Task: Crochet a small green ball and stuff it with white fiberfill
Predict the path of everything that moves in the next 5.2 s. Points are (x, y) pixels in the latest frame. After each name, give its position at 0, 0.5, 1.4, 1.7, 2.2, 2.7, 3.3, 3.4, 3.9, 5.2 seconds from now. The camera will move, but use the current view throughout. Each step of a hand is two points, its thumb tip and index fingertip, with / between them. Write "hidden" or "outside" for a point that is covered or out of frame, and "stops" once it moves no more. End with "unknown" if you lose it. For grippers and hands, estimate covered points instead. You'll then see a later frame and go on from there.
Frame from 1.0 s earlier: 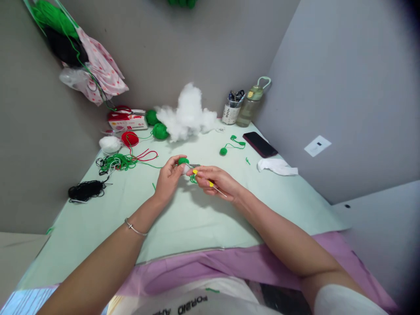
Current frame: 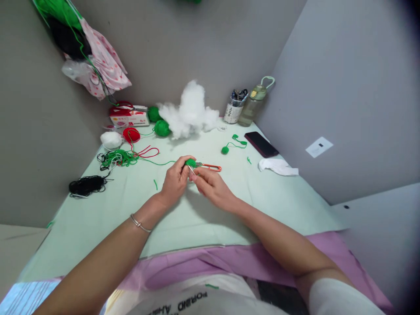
small green crochet ball with white stuffing: (190, 164) (187, 161) (186, 161) (179, 156) (190, 164) (190, 165) (195, 166) stops
yellow-handled crochet hook: (198, 177) (206, 181) (209, 181) (207, 189) (197, 196) stops
left hand: (190, 164)/(194, 162) (186, 163)/(191, 157) (185, 164)/(191, 158) (180, 158)/(182, 150) (190, 163)/(192, 159) (189, 164)/(192, 160) (195, 166)/(189, 165) (196, 166)/(189, 165) (195, 169)/(190, 166) (196, 166)/(189, 166)
right hand: (192, 176)/(195, 184) (196, 174)/(193, 180) (196, 170)/(182, 172) (191, 180)/(182, 186) (196, 167)/(198, 170) (194, 167)/(197, 172) (195, 166)/(202, 172) (196, 166)/(203, 172) (195, 173)/(198, 179) (196, 167)/(204, 175)

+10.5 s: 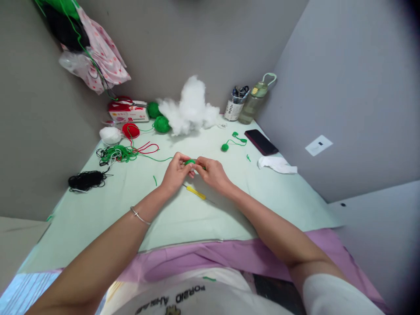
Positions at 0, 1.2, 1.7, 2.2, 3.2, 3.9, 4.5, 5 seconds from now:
small green crochet ball with white stuffing: (190, 163) (189, 161) (191, 161) (187, 160) (181, 157) (184, 158) stops
yellow-handled crochet hook: (196, 192) (196, 192) (196, 192) (196, 192) (201, 180) (206, 175) (204, 173) (198, 173)
left hand: (196, 164)/(188, 161) (196, 162)/(188, 159) (196, 162)/(190, 159) (194, 160)/(184, 156) (186, 157)/(183, 152) (188, 162)/(189, 155) (191, 160)/(192, 157) (190, 157)/(189, 153)
right hand: (195, 166)/(197, 173) (194, 165)/(194, 172) (194, 162)/(198, 170) (193, 166)/(190, 170) (195, 177)/(186, 172) (196, 169)/(189, 172) (194, 166)/(193, 172) (192, 172)/(188, 175)

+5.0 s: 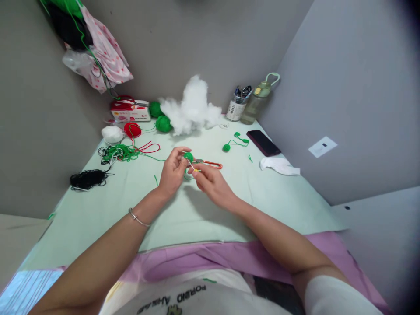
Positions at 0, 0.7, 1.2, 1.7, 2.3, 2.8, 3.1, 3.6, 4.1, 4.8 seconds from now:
small green crochet ball with white stuffing: (188, 157) (187, 156) (194, 162) (196, 161) (190, 159) (191, 161) (192, 161) (193, 159) (184, 153) (196, 159)
yellow-handled crochet hook: (199, 173) (203, 165) (207, 163) (209, 162) (208, 176) (212, 177) (214, 175) (202, 174) (209, 189) (212, 160)
left hand: (192, 157)/(191, 153) (190, 157)/(187, 151) (198, 166)/(196, 159) (199, 162)/(198, 156) (195, 160)/(192, 157) (195, 162)/(193, 157) (196, 162)/(193, 158) (193, 161)/(195, 158) (185, 154)/(189, 150) (200, 160)/(201, 154)
right hand: (194, 172)/(189, 175) (194, 167)/(194, 171) (193, 159)/(201, 166) (197, 162)/(204, 165) (199, 167)/(196, 176) (201, 167)/(196, 173) (202, 164)/(198, 171) (194, 171)/(195, 176) (191, 180)/(186, 188) (198, 162)/(203, 164)

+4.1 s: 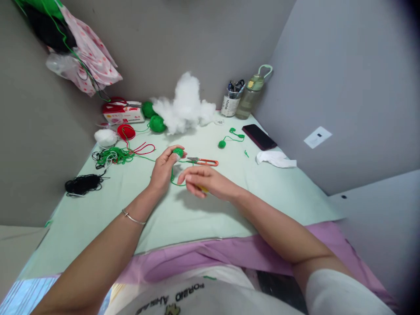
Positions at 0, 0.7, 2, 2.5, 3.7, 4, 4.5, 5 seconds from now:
small green crochet ball with white stuffing: (178, 153) (190, 158) (185, 158) (190, 160) (181, 154) (187, 158) (191, 158) (185, 162)
yellow-handled crochet hook: (203, 188) (206, 159) (206, 174) (197, 173) (200, 188) stops
left hand: (179, 154)/(183, 150) (194, 159)/(195, 153) (190, 159)/(188, 155) (190, 162)/(194, 161) (184, 155)/(183, 151) (190, 159)/(186, 155) (193, 160)/(188, 158) (192, 162)/(183, 161)
right hand: (184, 180)/(181, 188) (192, 161)/(197, 163) (194, 164)/(192, 172) (192, 171)/(193, 177) (197, 151)/(199, 162) (191, 157)/(194, 159) (191, 160)/(197, 170) (191, 167)/(191, 173)

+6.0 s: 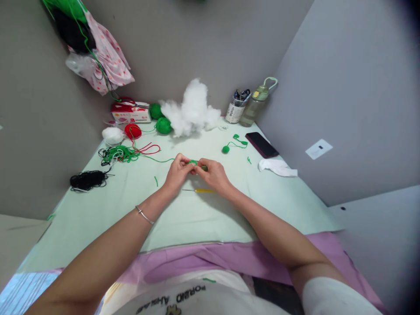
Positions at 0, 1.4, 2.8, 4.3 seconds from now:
yellow-handled crochet hook: (204, 191) (204, 191) (207, 180) (206, 182)

